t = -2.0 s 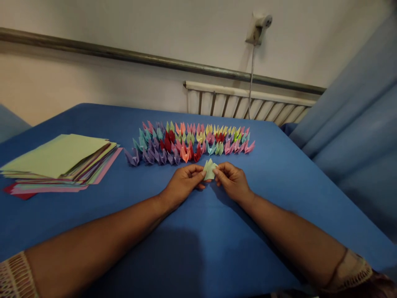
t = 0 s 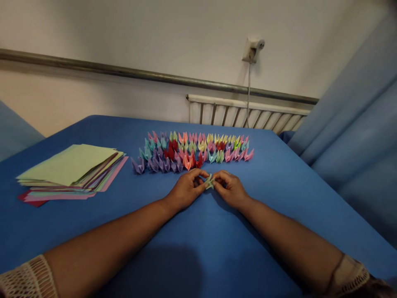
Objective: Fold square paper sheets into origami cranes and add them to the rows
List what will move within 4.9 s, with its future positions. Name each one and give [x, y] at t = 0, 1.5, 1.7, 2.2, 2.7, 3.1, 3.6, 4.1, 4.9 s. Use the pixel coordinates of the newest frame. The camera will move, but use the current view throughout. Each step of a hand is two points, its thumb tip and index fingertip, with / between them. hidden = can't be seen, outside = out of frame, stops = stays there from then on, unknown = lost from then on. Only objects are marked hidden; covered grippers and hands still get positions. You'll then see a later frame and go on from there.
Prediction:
left hand: [210, 185]/[210, 178] [200, 184]/[200, 185] [200, 187]/[200, 188] [203, 182]/[203, 182] [207, 189]/[208, 184] [205, 185]/[206, 186] [206, 186]/[206, 188] [208, 191]/[207, 186] [210, 198]/[207, 185]
right hand: [214, 183]/[211, 183] [221, 181]/[219, 182] [221, 185]/[220, 186] [217, 182]/[216, 182] [218, 189]/[215, 183] [215, 186]/[215, 188] [216, 185]/[215, 188] [217, 191]/[214, 184] [215, 191]/[215, 185]

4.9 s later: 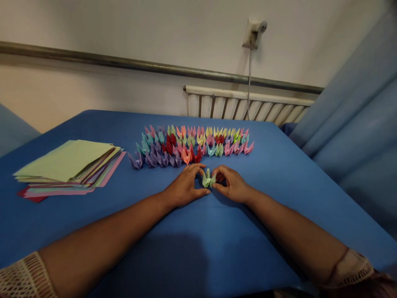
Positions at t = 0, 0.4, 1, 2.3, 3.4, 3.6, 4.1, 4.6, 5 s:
light green origami crane: [208, 180] [206, 188] [206, 188] [206, 159] [206, 157] stops
left hand: [209, 192]/[205, 180] [205, 172]/[209, 169] [207, 177]/[205, 181] [198, 186]/[206, 189] [198, 188]/[203, 191] [203, 204]/[208, 211] [205, 206]/[213, 211] stops
right hand: [214, 185]/[213, 179] [212, 185]/[211, 187] [210, 186]/[210, 187] [213, 161]/[211, 161] [208, 166]/[206, 167] [198, 167]/[199, 164] [195, 164]/[198, 163] [201, 164]/[202, 163] [201, 166]/[202, 165]

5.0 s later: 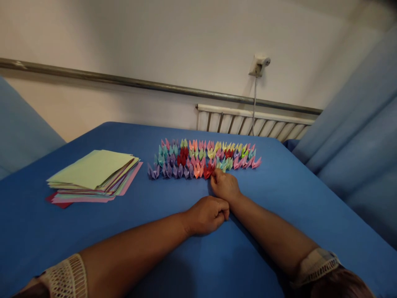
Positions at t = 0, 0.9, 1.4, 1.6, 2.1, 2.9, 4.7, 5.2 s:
pale yellow-green paper sheet: [92, 168] [92, 168] [92, 168] [92, 168] [92, 168] [92, 168] [90, 162] [122, 135]
left hand: [220, 217]/[229, 223] [219, 215]/[228, 221] [218, 213]/[227, 218] [218, 213]/[227, 218] [219, 212]/[227, 218] [218, 212]/[228, 217] [108, 165]/[104, 167] [121, 148]/[117, 144]
right hand: [213, 177]/[213, 176] [219, 183]/[221, 183] [224, 174]/[225, 170] [224, 173]/[223, 173] [224, 174]/[223, 175] [229, 175]/[227, 171] [227, 190]/[224, 189] [223, 192]/[222, 191]

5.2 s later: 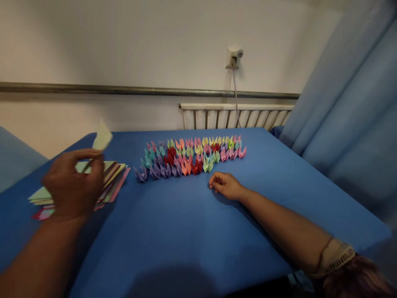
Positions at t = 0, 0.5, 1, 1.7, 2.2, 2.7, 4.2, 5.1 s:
pale yellow-green paper sheet: [98, 145] [198, 197] [200, 201] [207, 222] [202, 199] [187, 183] [198, 192] [199, 192]
left hand: [100, 158]/[96, 155] [192, 214]/[198, 216] [191, 216]/[196, 217] [191, 215]/[195, 217] [186, 216]/[193, 209] [179, 192]/[180, 195] [189, 202]/[191, 204] [197, 204]/[203, 192]
right hand: [212, 186]/[211, 186] [211, 176]/[208, 184] [210, 191]/[215, 190] [216, 189]/[210, 188] [214, 184]/[214, 182] [217, 186]/[212, 182] [211, 221]/[204, 194] [207, 191]/[206, 184]

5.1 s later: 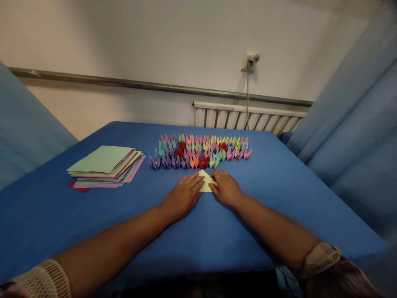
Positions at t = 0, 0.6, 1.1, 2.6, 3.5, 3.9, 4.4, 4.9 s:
left hand: [201, 194]/[207, 184] [210, 205]/[203, 182] [186, 210]/[186, 195] [196, 181]/[195, 184] [196, 181]/[195, 187] [194, 183]/[195, 184] [178, 182]/[182, 176] [193, 224]/[185, 195]
right hand: [211, 184]/[210, 178] [215, 178]/[214, 177] [205, 182]/[209, 176] [209, 174]/[207, 179] [208, 178]/[213, 185] [208, 179]/[208, 175] [195, 212]/[191, 190] [195, 212]/[191, 191]

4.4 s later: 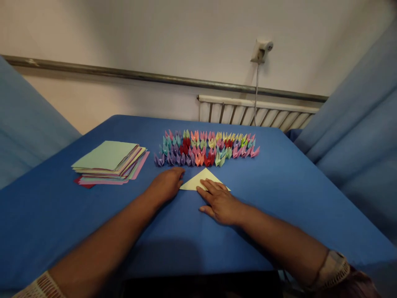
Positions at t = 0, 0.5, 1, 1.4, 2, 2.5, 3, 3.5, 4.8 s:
pale yellow-green paper sheet: [203, 181] [205, 181] [205, 178] [208, 180] [206, 180] [205, 179] [213, 193] [220, 193] [214, 180]
left hand: [183, 180]/[187, 173] [198, 223]/[190, 192] [219, 202]/[214, 177] [217, 208]/[215, 181] [212, 203]/[202, 178] [201, 186]/[203, 167] [199, 191]/[203, 195] [200, 194]/[213, 179] [204, 189]/[197, 195]
right hand: [200, 211]/[196, 189] [200, 210]/[196, 189] [204, 209]/[201, 185] [223, 196]/[227, 181] [213, 183]/[215, 177] [214, 183]/[214, 182] [222, 175]/[221, 167] [231, 184]/[224, 173] [224, 184]/[224, 180]

